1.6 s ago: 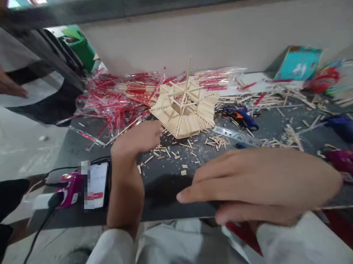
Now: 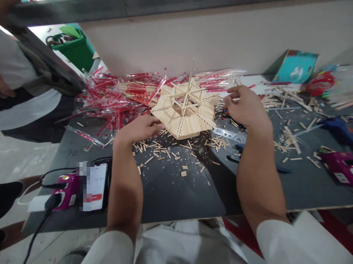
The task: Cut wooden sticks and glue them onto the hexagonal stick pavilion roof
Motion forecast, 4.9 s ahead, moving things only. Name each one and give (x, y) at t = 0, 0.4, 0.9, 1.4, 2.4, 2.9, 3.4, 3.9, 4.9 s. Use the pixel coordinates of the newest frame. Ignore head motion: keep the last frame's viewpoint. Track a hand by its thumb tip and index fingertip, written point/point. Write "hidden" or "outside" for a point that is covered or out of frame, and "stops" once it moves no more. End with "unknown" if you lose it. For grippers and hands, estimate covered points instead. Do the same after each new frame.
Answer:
left hand: (165, 127)/(161, 133) (164, 122)/(163, 128) (153, 129)/(151, 135) (163, 126)/(160, 129) (165, 128)/(163, 131) (164, 131)/(162, 136) (166, 128)/(163, 131) (156, 141)/(155, 143) (163, 122)/(160, 130)
right hand: (225, 99)/(225, 92) (215, 99)/(215, 91) (213, 100)/(213, 92) (215, 99)/(211, 107) (210, 105)/(209, 113) (211, 106)/(209, 113) (209, 106)/(209, 112) (216, 98)/(216, 103) (210, 99)/(211, 94)

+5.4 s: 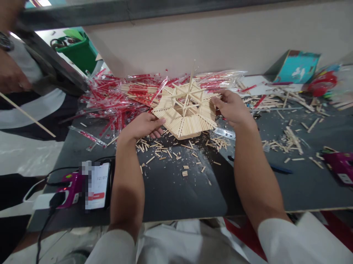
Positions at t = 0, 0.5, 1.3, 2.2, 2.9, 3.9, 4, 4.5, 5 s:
left hand: (168, 120)/(163, 129) (168, 122)/(165, 131) (160, 128)/(158, 126) (172, 122)/(167, 128) (174, 121)/(170, 125) (170, 113)/(169, 109) (169, 111)/(167, 109) (168, 114)/(165, 107) (165, 111)/(159, 104)
right hand: (210, 98)/(211, 93) (209, 98)/(210, 96) (211, 99)/(213, 95) (207, 98)/(210, 98) (207, 98)/(211, 98) (206, 102)/(209, 108) (207, 103)/(210, 109) (206, 110)/(212, 117) (205, 113)/(213, 124)

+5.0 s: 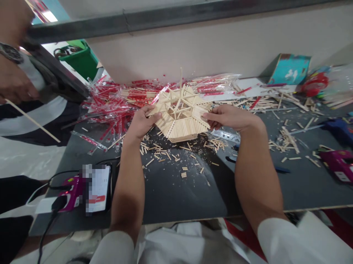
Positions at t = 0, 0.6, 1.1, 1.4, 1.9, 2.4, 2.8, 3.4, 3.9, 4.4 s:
short wooden stick piece: hidden hidden (208, 106) (206, 109) (206, 110) (205, 110) (205, 105) (201, 112) (200, 114) (208, 119)
right hand: (200, 116)/(209, 126) (204, 115)/(213, 123) (208, 102)/(213, 113) (207, 105)/(210, 114) (206, 106)/(211, 118) (205, 106)/(209, 116) (211, 99)/(208, 107) (201, 110)/(205, 119) (201, 112)/(203, 120) (212, 119)/(215, 126)

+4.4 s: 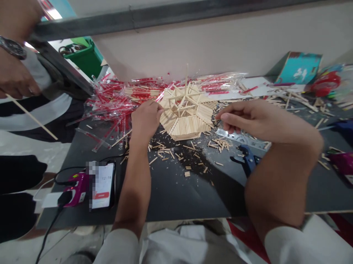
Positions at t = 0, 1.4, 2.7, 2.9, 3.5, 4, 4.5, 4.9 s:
blue plier-style cutter: (249, 161) (249, 161) (249, 161) (249, 161) (249, 161) (249, 161) (256, 168) (227, 171)
short wooden stick piece: (215, 117) hidden (187, 151) (187, 152) (188, 152) (185, 151) stops
left hand: (163, 110)/(161, 112) (191, 160)/(189, 159) (187, 156)/(190, 154) (189, 156)/(190, 156) (190, 154)/(189, 156) (186, 152)/(186, 153) stops
right hand: (220, 118)/(222, 125) (190, 162)/(190, 163) (189, 152)/(188, 151) (189, 152)/(188, 151) (191, 156)/(189, 152) (252, 178)/(266, 153) (259, 178)/(267, 162) (233, 180)/(232, 184)

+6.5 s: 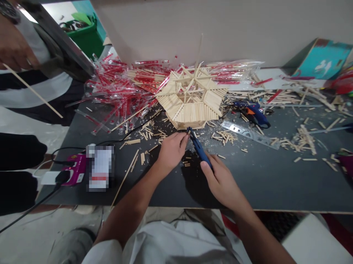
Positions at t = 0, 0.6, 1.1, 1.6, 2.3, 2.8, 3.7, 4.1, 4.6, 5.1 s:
blue plier-style cutter: (200, 150) (202, 149) (202, 150) (200, 148) (201, 150) (201, 149) (201, 148) (201, 148) (220, 153) (262, 160)
left hand: (188, 136)/(190, 139) (190, 135)/(192, 138) (190, 135)/(189, 140) (188, 135)/(189, 139) (189, 136)/(189, 139) (189, 135)/(189, 138) (189, 136)/(189, 138) (190, 135)/(189, 138) (189, 139)/(187, 146) (189, 141)/(189, 147)
right hand: (203, 162)/(198, 150) (203, 161)/(199, 149) (202, 160)/(198, 153) (204, 157)/(202, 167) (205, 157)/(203, 167) (204, 157)/(202, 166) (203, 156)/(203, 165) (203, 157)/(203, 164) (221, 164)/(225, 170) (259, 171)/(280, 163)

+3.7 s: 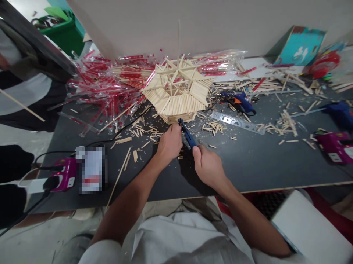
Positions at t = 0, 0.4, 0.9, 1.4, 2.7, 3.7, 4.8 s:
blue plier-style cutter: (190, 139) (190, 138) (209, 142) (249, 145) (250, 133) stops
short wooden stick piece: hidden hidden (179, 130) (179, 131) (181, 132) (184, 133) (173, 117)
left hand: (179, 129)/(180, 132) (180, 128)/(180, 131) (179, 132)/(178, 139) (179, 133)/(180, 140) (178, 137)/(178, 140) (180, 141)/(181, 140) (173, 123)/(160, 132)
right hand: (194, 148)/(195, 156) (194, 148)/(195, 156) (212, 153)/(216, 159) (248, 156)/(265, 147) (182, 133)/(182, 134) (186, 136)/(187, 137) (232, 108)/(236, 106)

